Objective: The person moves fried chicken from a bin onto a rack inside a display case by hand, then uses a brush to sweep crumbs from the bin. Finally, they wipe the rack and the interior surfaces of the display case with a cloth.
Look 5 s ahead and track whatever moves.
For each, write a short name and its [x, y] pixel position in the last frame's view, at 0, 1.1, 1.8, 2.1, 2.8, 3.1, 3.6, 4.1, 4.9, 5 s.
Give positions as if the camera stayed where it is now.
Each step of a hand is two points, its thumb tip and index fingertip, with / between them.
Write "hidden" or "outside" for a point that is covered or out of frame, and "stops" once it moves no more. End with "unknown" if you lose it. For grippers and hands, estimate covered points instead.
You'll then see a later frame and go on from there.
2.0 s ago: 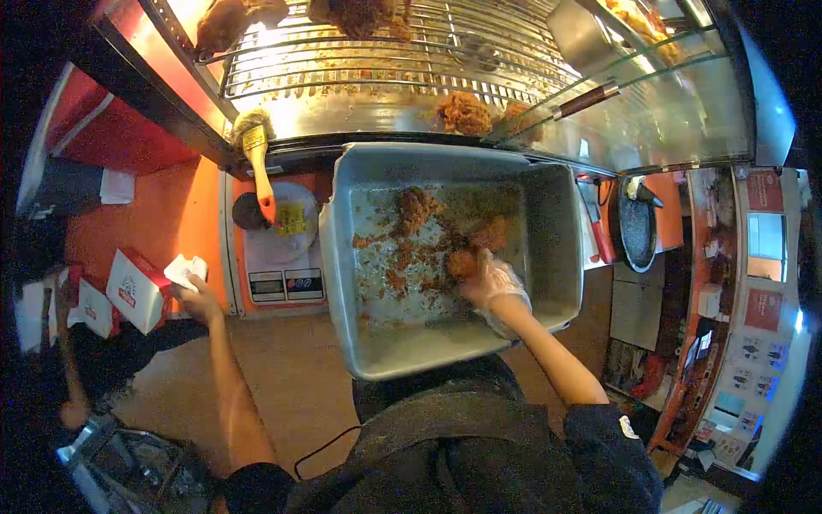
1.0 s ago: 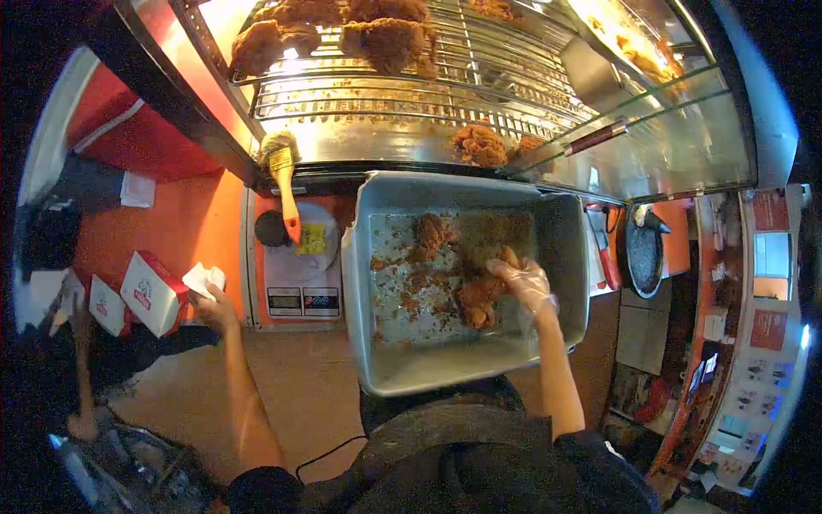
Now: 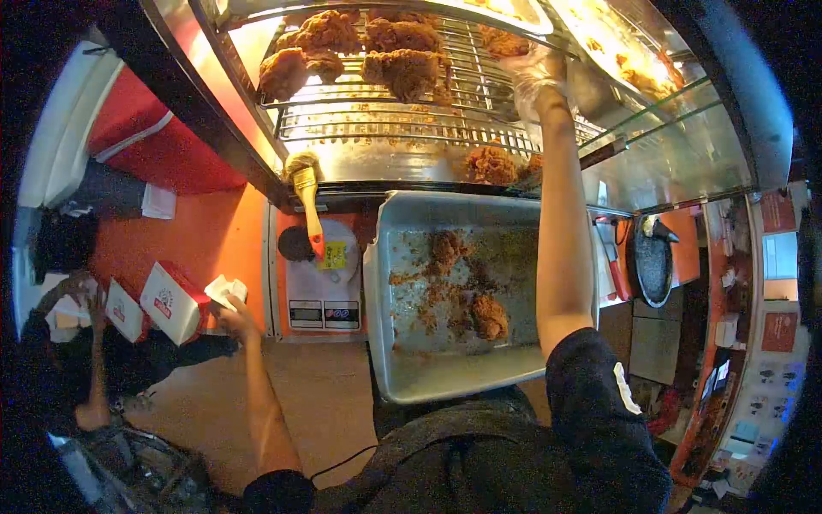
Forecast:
fried chicken piece: [509, 42] [530, 62] stops
fried chicken piece: [488, 316] [500, 293] [536, 69] [541, 76] stops
fried chicken piece: [444, 249] [444, 249] [444, 249] [444, 249] [390, 168] [311, 51] [330, 48] [347, 45] stops
fried chicken piece: [491, 164] [491, 164] [491, 164] [491, 164] [491, 164] [491, 164] [491, 164] [485, 160] [441, 164] [434, 162]
right hand: [498, 53]/[502, 33] [495, 313]/[512, 295] [524, 81]/[525, 49] [511, 200]/[511, 183] [405, 180]/[396, 124] [296, 74]/[339, 15] [325, 63]/[392, 8] [476, 179]/[498, 162] [458, 187]/[469, 150] [447, 179]/[451, 149]

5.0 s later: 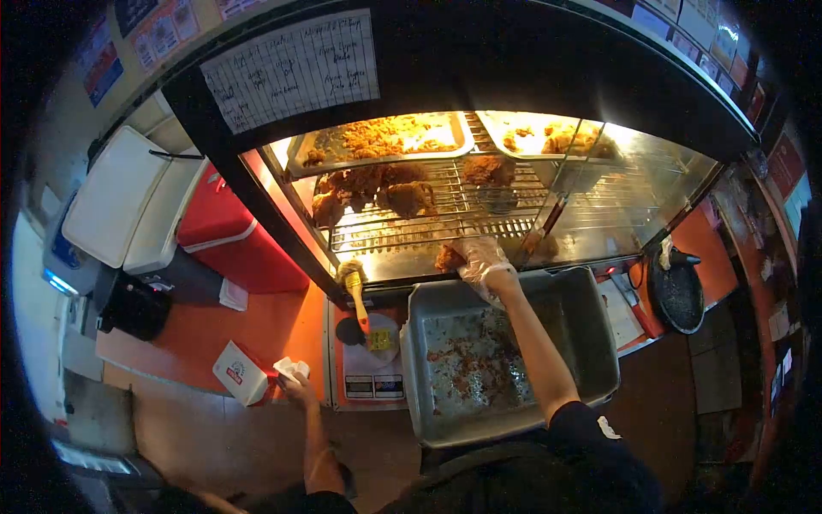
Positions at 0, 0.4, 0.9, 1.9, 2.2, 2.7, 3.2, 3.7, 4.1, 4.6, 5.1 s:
fried chicken piece: [451, 258] [449, 260] [486, 203] [491, 186] stops
fried chicken piece: [541, 248] [541, 248] [541, 248] [541, 248] [541, 248] [497, 248] [459, 251] [472, 231] [485, 171] [498, 181] [491, 195]
right hand: [458, 269]/[458, 245] [458, 273]/[452, 245] [484, 218]/[498, 174] [480, 273]/[486, 259] [485, 266]/[487, 260] [452, 264]/[474, 246] [445, 254]/[482, 236] [448, 248]/[492, 210] [461, 176]/[500, 154] [467, 197]/[492, 173] [419, 321]/[409, 304]

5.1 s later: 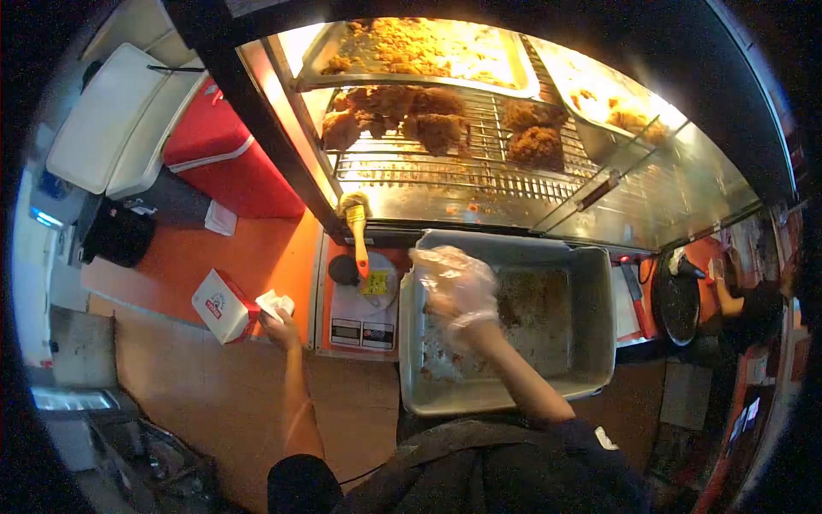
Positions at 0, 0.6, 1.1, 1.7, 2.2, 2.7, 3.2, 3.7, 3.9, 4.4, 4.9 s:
yellow basting brush with red tip: [358, 233] [459, 214] [482, 205] [474, 203] [444, 197] [373, 192] [411, 160] [410, 157] [422, 151] [472, 161] [489, 175]
right hand: [430, 276]/[422, 256] [456, 235]/[463, 228] [486, 221]/[487, 221] [468, 217]/[471, 201] [438, 211]/[441, 192] [397, 211]/[394, 204] [398, 174]/[400, 173] [402, 165]/[404, 158] [432, 162]/[433, 153] [457, 173]/[460, 166] [474, 197]/[480, 189]

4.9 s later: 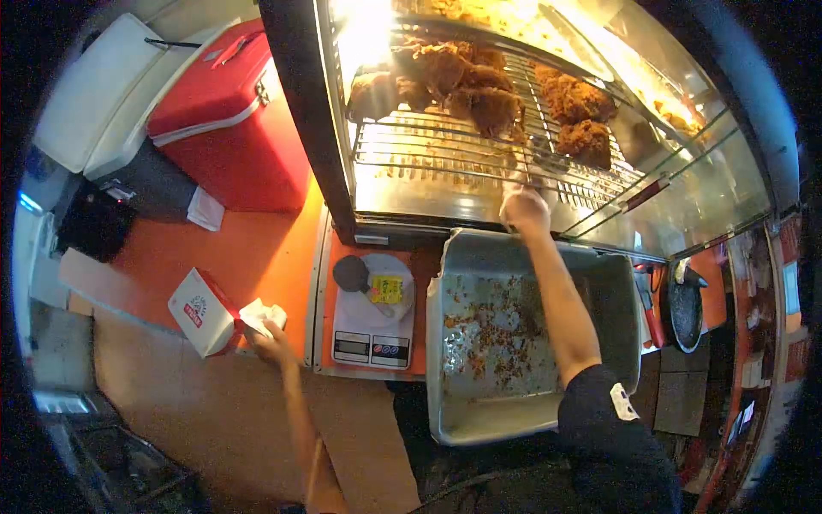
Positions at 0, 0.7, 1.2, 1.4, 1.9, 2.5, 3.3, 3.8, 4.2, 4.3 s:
yellow basting brush with red tip: [519, 173] [409, 189] [418, 192] [432, 192] hidden hidden [450, 190] [464, 208] [538, 222] [567, 213]
right hand: [502, 196]/[506, 188] [409, 222]/[410, 189] [419, 224]/[421, 214] [405, 222]/[403, 215] [385, 222]/[388, 218] [396, 213]/[397, 207] [441, 231]/[445, 210] [490, 239]/[495, 215] [537, 240]/[540, 237] [540, 239]/[546, 229]

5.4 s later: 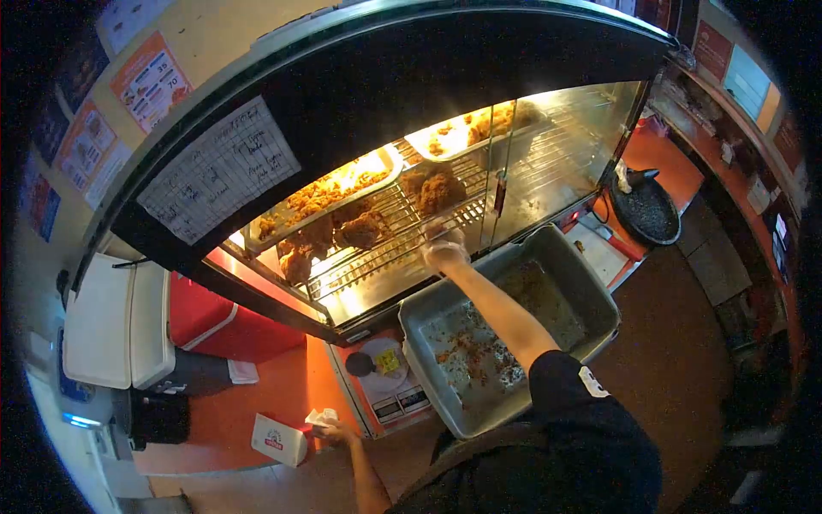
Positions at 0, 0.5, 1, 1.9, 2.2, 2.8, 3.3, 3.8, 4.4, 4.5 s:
yellow basting brush with red tip: [430, 231] [441, 226] [438, 239] [465, 242] [468, 245] [491, 271] [541, 322] [564, 322] [558, 325] [556, 326]
crumpled white cloth: [321, 418] [322, 418] [322, 417] [322, 417] [322, 416] [308, 424] [588, 252] hidden hidden hidden
sliding glass door: [555, 157] [555, 157] [555, 157] [555, 157] [555, 157] [555, 157] [555, 157] [549, 145] [485, 178] [464, 182]
left hand: [323, 417]/[308, 421] [323, 418]/[312, 423] [324, 418]/[311, 424] [324, 415]/[310, 420] [324, 417]/[315, 421] [317, 421]/[311, 418] [597, 250]/[589, 233] [612, 162]/[621, 152] [585, 191]/[583, 177] [571, 197]/[570, 184]
right hand: [419, 252]/[424, 240] [423, 237]/[422, 232] [460, 243]/[457, 240] [464, 283]/[462, 280] [469, 274]/[469, 269] [524, 294]/[514, 275] [569, 337]/[562, 328] [579, 330]/[575, 316] stops

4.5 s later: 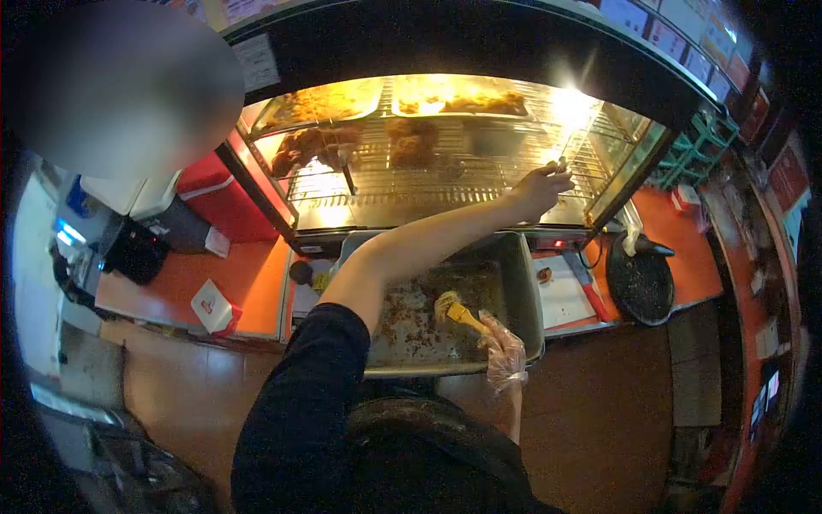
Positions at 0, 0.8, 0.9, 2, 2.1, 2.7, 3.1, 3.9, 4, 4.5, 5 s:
yellow basting brush with red tip: [465, 316] [440, 319] [448, 325] [519, 307] [553, 306] [538, 312] [532, 318] hidden hidden hidden hidden
crumpled white cloth: hidden hidden hidden [324, 318] [330, 317] [329, 322] [335, 361] [380, 365] [371, 373] [307, 374] [306, 359]
sliding glass door: [450, 157] [370, 162] [362, 160] stops
left hand: [540, 207]/[546, 196] [452, 213]/[459, 193] [452, 217]/[455, 197] [318, 318]/[325, 306] [321, 316]/[328, 306] [326, 324]/[320, 319] [331, 362]/[308, 363] [374, 365]/[365, 362] [362, 374]/[355, 372] [303, 375]/[290, 370] [305, 359]/[296, 352]
right hand: [488, 334]/[486, 318] [465, 334]/[464, 327] [471, 336]/[469, 329] [545, 339]/[541, 327] [574, 339]/[571, 327] [543, 325]/[541, 313] [543, 300]/[542, 289] [552, 278]/[553, 270] [551, 275]/[550, 268] [564, 274]/[565, 262] [568, 257]/[566, 254]

